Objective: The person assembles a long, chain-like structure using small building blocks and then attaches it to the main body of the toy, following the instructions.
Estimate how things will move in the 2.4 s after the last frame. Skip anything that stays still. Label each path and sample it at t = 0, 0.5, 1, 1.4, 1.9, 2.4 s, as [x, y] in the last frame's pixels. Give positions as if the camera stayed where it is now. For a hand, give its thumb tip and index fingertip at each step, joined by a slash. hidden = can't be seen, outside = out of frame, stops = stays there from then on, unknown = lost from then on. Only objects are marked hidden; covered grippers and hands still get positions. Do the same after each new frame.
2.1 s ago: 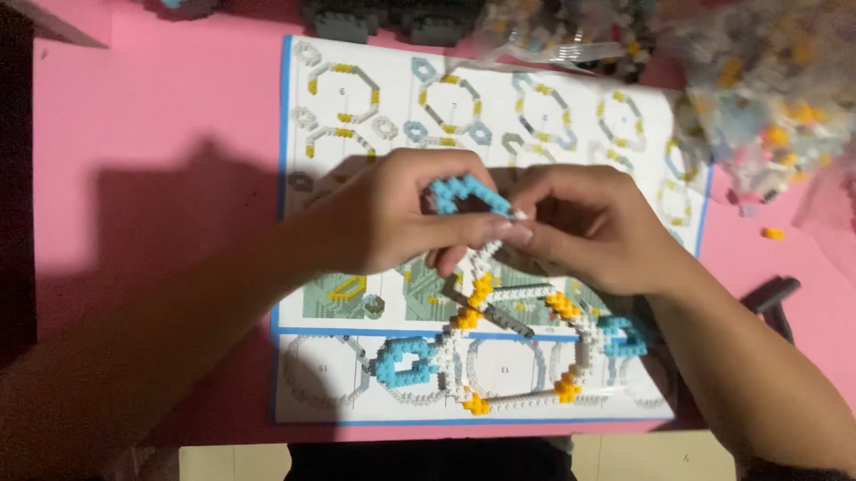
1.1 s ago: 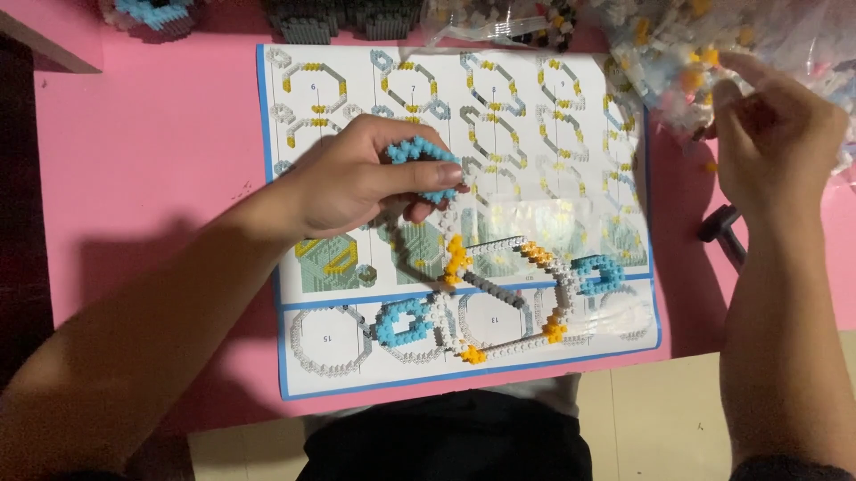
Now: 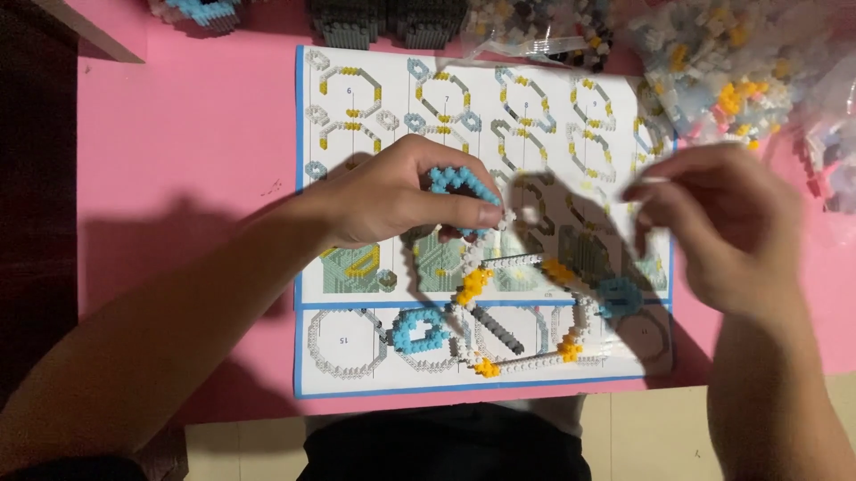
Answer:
blue, white, yellow and grey block chain: [475, 238] [456, 210] [464, 205] [465, 208] [465, 209] [472, 214]
small white block: [629, 204] [516, 160] [517, 183] [508, 187] stops
left hand: [490, 218]/[501, 220] [480, 190]/[489, 175] [488, 187]/[494, 183] [490, 189]/[496, 189] [487, 194]/[491, 197] [497, 190]/[495, 199]
right hand: [649, 190]/[645, 187] [520, 170]/[509, 164] [522, 191]/[526, 178] [514, 199]/[515, 179] [511, 193]/[516, 181] [504, 203]/[508, 187]

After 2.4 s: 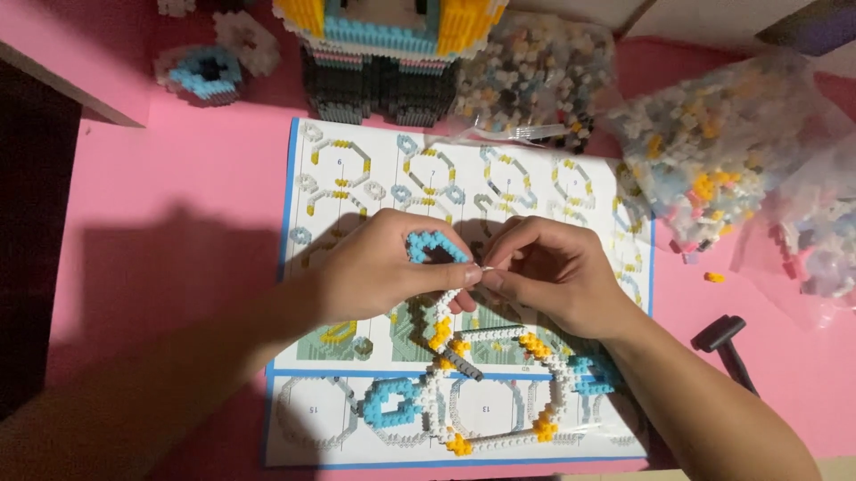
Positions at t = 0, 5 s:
blue, white, yellow and grey block chain: [451, 293] [422, 307]
left hand: [475, 273]/[474, 277] [460, 298]/[461, 286]
right hand: [483, 283]/[486, 269] outside

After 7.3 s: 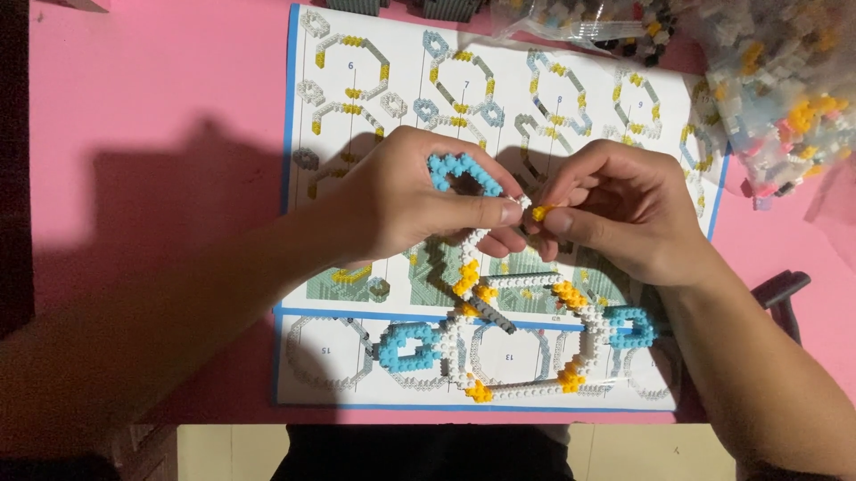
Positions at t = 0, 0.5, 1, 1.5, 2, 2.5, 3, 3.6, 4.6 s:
blue, white, yellow and grey block chain: [477, 231] [469, 238] [465, 242] [464, 244] [468, 249] stops
small white block: [523, 202] [517, 210] [514, 213] [511, 213] [515, 221] stops
small yellow block: [542, 212] [526, 217] [522, 221] [522, 220] [522, 226] [518, 232] stops
left hand: [515, 218]/[523, 206] [510, 225]/[519, 216] [505, 228]/[516, 218] [505, 231]/[513, 218] [507, 236]/[517, 225] [504, 235]/[512, 228] [504, 237]/[513, 231] stops
right hand: [550, 223]/[550, 207] [538, 227]/[546, 211] [533, 225]/[546, 210] [532, 224]/[542, 211] [525, 229]/[536, 224] [531, 235]/[541, 222] [534, 238]/[544, 225] [530, 238]/[541, 229] [526, 235]/[538, 230]

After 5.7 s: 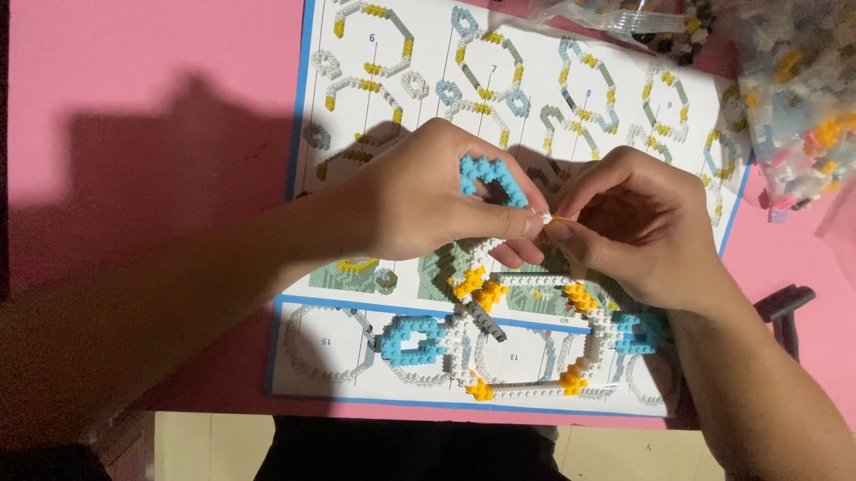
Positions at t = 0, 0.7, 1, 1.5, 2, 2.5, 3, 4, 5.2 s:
blue, white, yellow and grey block chain: [488, 242] [494, 238] [509, 241] [511, 238] [502, 251] [486, 263] [462, 280] [470, 265] [471, 261]
small white block: [546, 218] hidden hidden hidden [555, 234] [536, 237] hidden hidden hidden
small yellow block: [559, 220] [571, 210] [582, 217] [577, 227] [571, 238] [549, 239] [535, 264] [534, 236] [531, 230]
small yellow block: hidden hidden hidden hidden hidden hidden hidden [579, 243] [547, 236]
left hand: [538, 231]/[544, 225] [546, 223]/[552, 213] [547, 217]/[543, 210] [542, 221]/[539, 214] [532, 229]/[525, 221] [520, 245]/[539, 243] [517, 256]/[522, 270] [525, 243]/[532, 247] [524, 235]/[531, 230]
right hand: [550, 225]/[566, 219] [554, 219]/[550, 225] [563, 222]/[555, 233] [567, 217]/[557, 231] [736, 243]/[707, 253] [809, 122]/[810, 139] [833, 177]/[825, 237] [576, 260]/[583, 233] [554, 245]/[558, 231]

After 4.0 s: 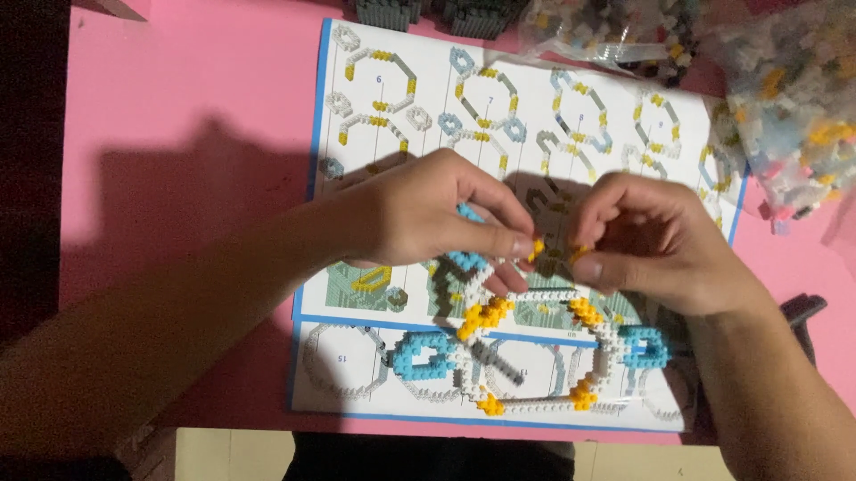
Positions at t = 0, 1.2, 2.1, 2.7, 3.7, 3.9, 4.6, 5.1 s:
blue, white, yellow and grey block chain: [479, 277] [480, 273] [475, 276] [475, 277] [475, 279] [473, 277] [484, 259] [497, 264]
small yellow block: [536, 249] [534, 243] [529, 245] [528, 246] [530, 251] [530, 249] [550, 237] [567, 244]
small yellow block: [579, 254] [550, 248] [544, 248] [541, 249] [543, 247] [543, 247] [558, 235] [573, 242]
small red block: hidden hidden hidden hidden hidden hidden [747, 298] [785, 299]
left hand: [527, 254]/[535, 258] [527, 248]/[534, 243] [523, 252]/[527, 253] [523, 254]/[524, 261] [527, 259]/[526, 264] [527, 259]/[528, 262] [552, 258]/[553, 250] [568, 262]/[557, 255]
right hand: [578, 270]/[583, 244] [557, 257]/[559, 244] [549, 257]/[555, 246] [546, 256]/[552, 248] [540, 263]/[550, 256] [546, 263]/[547, 245] unknown

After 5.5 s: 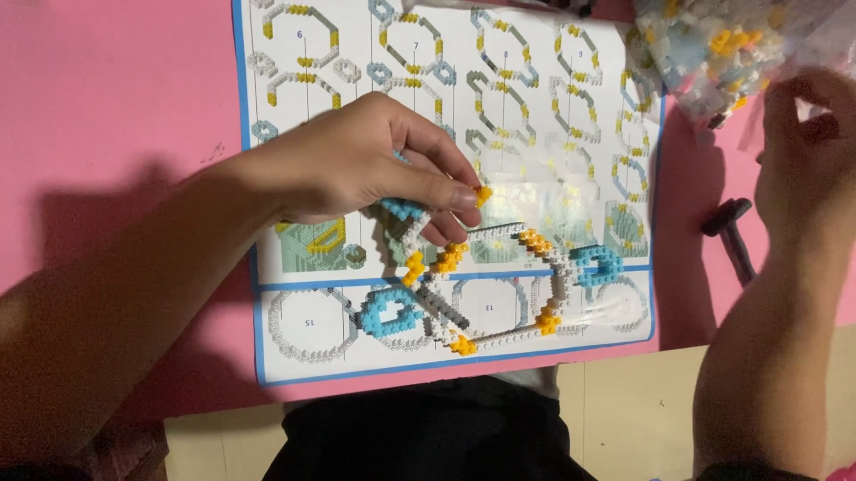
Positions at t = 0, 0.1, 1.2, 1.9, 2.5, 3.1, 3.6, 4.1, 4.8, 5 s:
blue, white, yellow and grey block chain: [416, 224] [415, 224] [417, 235] [418, 231] [410, 257] [410, 242] stops
small yellow block: [479, 198] [477, 196] [473, 210] [470, 203] [466, 229] [458, 198] stops
small yellow block: [486, 194] [485, 192] [484, 205] [481, 198] [476, 222] [466, 193] stops
small yellow block: hidden hidden hidden [758, 152] [510, 177] [494, 192] [484, 197] stops
left hand: [463, 204]/[476, 204] [462, 199]/[477, 201] [455, 212]/[482, 208] [453, 204]/[486, 199] [454, 234]/[483, 219] [449, 211]/[474, 198] stops
right hand: [777, 90]/[769, 102] [792, 91]/[787, 71] [739, 126]/[726, 123] [737, 195]/[707, 167] [520, 179]/[517, 172] [505, 198]/[495, 179] [492, 201]/[492, 190] [490, 201]/[490, 192] stops

